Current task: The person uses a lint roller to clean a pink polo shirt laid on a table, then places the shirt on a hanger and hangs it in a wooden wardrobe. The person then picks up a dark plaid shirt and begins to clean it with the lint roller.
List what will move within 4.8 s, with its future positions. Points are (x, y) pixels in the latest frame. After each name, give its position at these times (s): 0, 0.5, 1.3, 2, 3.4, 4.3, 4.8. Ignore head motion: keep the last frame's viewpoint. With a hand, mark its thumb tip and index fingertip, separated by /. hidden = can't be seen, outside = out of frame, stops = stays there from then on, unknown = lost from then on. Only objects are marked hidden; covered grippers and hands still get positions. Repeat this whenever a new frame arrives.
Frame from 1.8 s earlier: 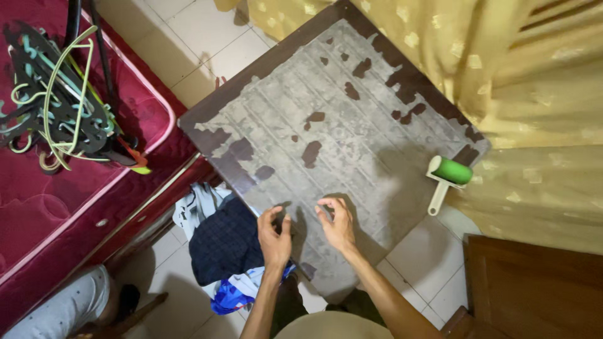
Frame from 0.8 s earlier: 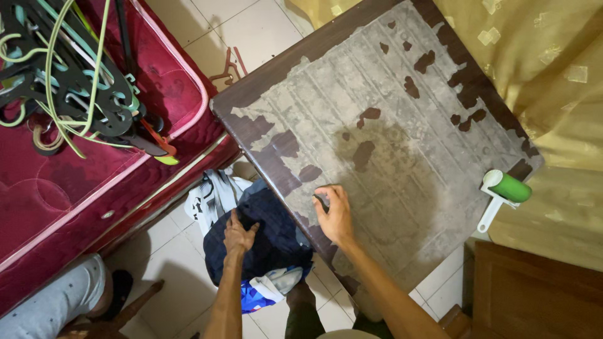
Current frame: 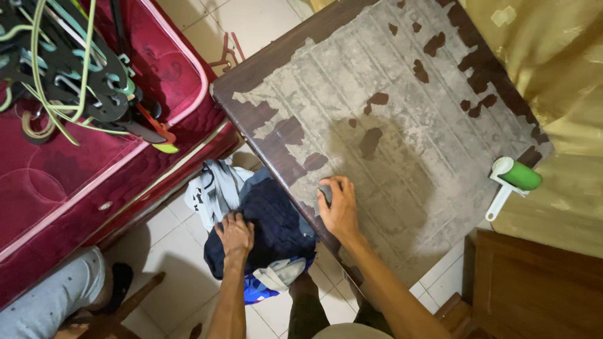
dark blue plaid shirt: (262, 233) (273, 235) (326, 292) (389, 265) (431, 207) (413, 202) (428, 196)
left hand: (251, 222)/(239, 213) (264, 225)/(254, 218) (323, 261)/(324, 253) (423, 252)/(414, 217) (400, 188)/(382, 178) (439, 188)/(422, 181) (398, 162)/(391, 157)
right hand: (319, 193)/(323, 182) (327, 209)/(329, 199) (340, 243)/(329, 225) (372, 254)/(373, 236) (485, 180)/(472, 180) (462, 186)/(461, 178) (489, 177)/(483, 173)

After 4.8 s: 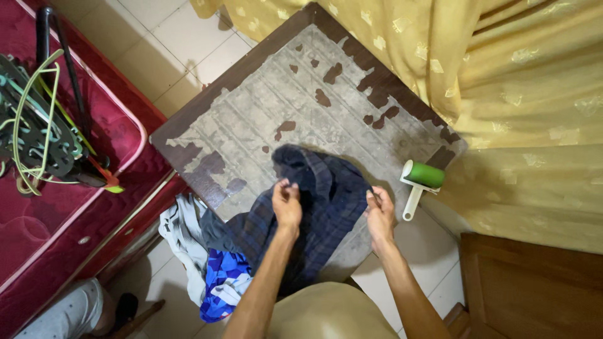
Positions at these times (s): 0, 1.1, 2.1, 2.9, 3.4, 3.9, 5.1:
dark blue plaid shirt: (309, 215) (305, 204) (308, 204) (308, 203) (298, 198) (279, 180) (282, 190)
left hand: (295, 186)/(290, 182) (246, 174)/(245, 176) (251, 200)/(235, 197) (230, 198)/(224, 193) (197, 164)/(197, 169) (159, 121)/(154, 119) (208, 195)/(179, 196)
right hand: (369, 193)/(366, 190) (375, 180)/(371, 181) (348, 227)/(358, 231) (378, 201)/(381, 203) (419, 154)/(423, 157) (437, 120)/(436, 122) (336, 195)/(352, 192)

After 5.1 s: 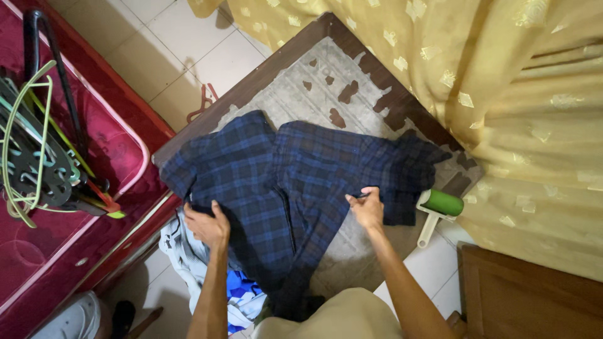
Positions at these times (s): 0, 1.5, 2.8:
dark blue plaid shirt: (292, 193) (324, 234) (327, 228)
green lint roller with white handle: (438, 210) (438, 210) (494, 198)
left hand: (216, 202)/(185, 204) (242, 234)/(228, 226) (284, 187)/(275, 174)
right hand: (348, 196)/(364, 192) (405, 249)/(407, 240) (451, 210)/(470, 211)

